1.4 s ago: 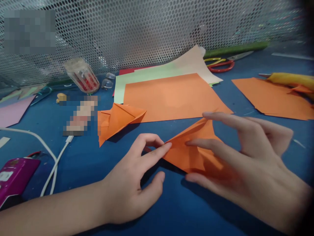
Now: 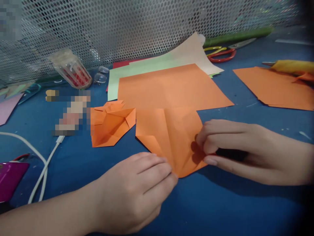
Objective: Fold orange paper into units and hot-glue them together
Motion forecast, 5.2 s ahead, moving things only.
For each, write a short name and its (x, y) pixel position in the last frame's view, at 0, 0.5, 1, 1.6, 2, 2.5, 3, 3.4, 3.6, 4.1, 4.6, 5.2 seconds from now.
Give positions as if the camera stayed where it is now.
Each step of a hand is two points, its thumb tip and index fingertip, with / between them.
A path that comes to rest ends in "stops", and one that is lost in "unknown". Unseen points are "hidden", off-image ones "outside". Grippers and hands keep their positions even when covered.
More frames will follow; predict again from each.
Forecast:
orange paper sheet with folded corners: (169, 139) (170, 139) (170, 139) (171, 139) (170, 139) (172, 140) (179, 147) (178, 148) (179, 149) (178, 171) (174, 174) (175, 174)
left hand: (163, 187)/(177, 180) (168, 190)/(182, 179) (168, 191)/(181, 179) (173, 198)/(181, 189) (170, 190)/(185, 182) (157, 182)/(182, 175) (161, 196)/(190, 205) (172, 206)/(190, 186) (189, 235)/(194, 188) (179, 223)/(210, 230) (178, 231)/outside (169, 224)/outside
right hand: (203, 153)/(209, 165) (195, 152)/(212, 161) (192, 148)/(212, 158) (210, 174)/(198, 179) (212, 159)/(197, 176) (211, 165)/(203, 166) (199, 167)/(204, 171) (189, 140)/(194, 135) (194, 132)/(189, 116) (195, 143)/(179, 133) (217, 230)/(192, 197) (205, 211)/(191, 208)

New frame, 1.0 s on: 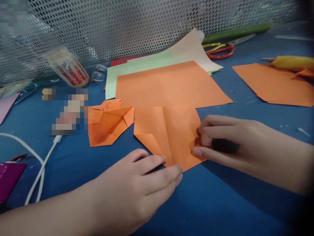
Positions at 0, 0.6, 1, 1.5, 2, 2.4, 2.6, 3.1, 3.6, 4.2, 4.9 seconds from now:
orange paper sheet with folded corners: (168, 137) (169, 137) (168, 137) (170, 138) (177, 145) (176, 147) (177, 147) (176, 170) (172, 173) (173, 172) (175, 176)
left hand: (165, 190)/(179, 177) (170, 196)/(179, 187) (168, 189)/(183, 180) (155, 181)/(180, 174) (159, 195)/(188, 203) (171, 204)/(188, 184) (187, 233)/(192, 186) (177, 221)/(208, 228) (176, 230)/(210, 235) (168, 222)/outside (169, 218)/(212, 227)
right hand: (190, 146)/(210, 155) (208, 172)/(196, 177) (210, 157)/(195, 174) (210, 163)/(201, 163) (196, 165)/(202, 169) (187, 138)/(192, 133) (192, 130)/(187, 114) (193, 141)/(177, 131) (215, 228)/(190, 195) (203, 209)/(189, 206) (189, 156)/(173, 127)

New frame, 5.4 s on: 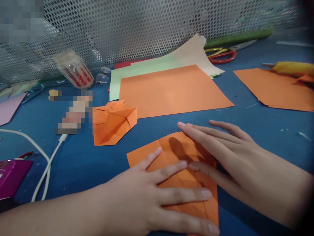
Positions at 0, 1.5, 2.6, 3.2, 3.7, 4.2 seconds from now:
orange paper sheet with folded corners: (177, 177) (180, 185) stops
left hand: (169, 219)/(212, 227) (166, 208)/(178, 166) (157, 196)/(169, 164) (149, 185)/(168, 172) (162, 211)/(169, 172) (165, 214)/(168, 172)
right hand: (194, 155)/(179, 120) (196, 173)/(170, 173) (192, 175)/(172, 171) (191, 170)/(174, 167) (199, 169)/(188, 171) (206, 165)/(205, 171)

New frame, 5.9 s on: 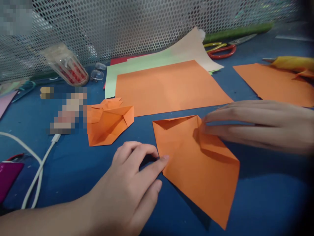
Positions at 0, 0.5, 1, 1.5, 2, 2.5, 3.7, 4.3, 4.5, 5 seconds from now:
orange paper sheet with folded corners: (196, 163) (192, 162) (183, 148) (179, 142) stops
left hand: (152, 172)/(167, 158) (149, 172)/(164, 169) (156, 177)/(164, 171) (156, 188)/(173, 173) (154, 181)/(171, 171) (162, 188)/(169, 182) (150, 177)/(176, 175) (153, 181)/(181, 173) (157, 186)/(180, 174) (144, 182)/(181, 174)

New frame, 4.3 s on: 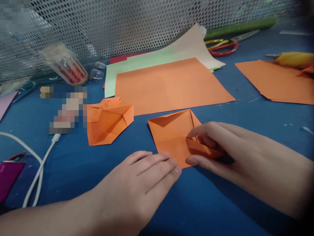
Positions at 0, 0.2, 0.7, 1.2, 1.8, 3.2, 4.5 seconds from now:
orange paper sheet with folded corners: (178, 140) (178, 140) (179, 141) (178, 140) (173, 137) (170, 138) (169, 135)
left hand: (152, 181)/(180, 172) (157, 186)/(180, 173) (143, 181)/(180, 174) (146, 169)/(167, 166) (153, 176)/(170, 168) (161, 183)/(177, 176) (166, 190)/(184, 177)
right hand: (194, 157)/(199, 148) (206, 153)/(211, 153) (214, 148)/(204, 148) (201, 146)/(196, 162) (197, 159)/(196, 166) (196, 174)/(200, 172) (196, 143)/(190, 151)

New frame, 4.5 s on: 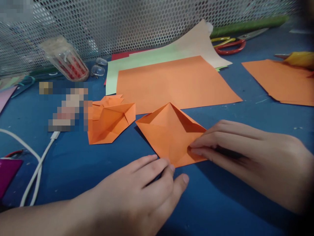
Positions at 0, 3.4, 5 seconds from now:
orange paper sheet with folded corners: (173, 136) (175, 135) (190, 187)
left hand: (169, 194)/(187, 180) (182, 193)/(195, 160) (138, 154)/(163, 158)
right hand: (202, 144)/(194, 152) (205, 148)/(194, 135) (217, 179)/(196, 172)

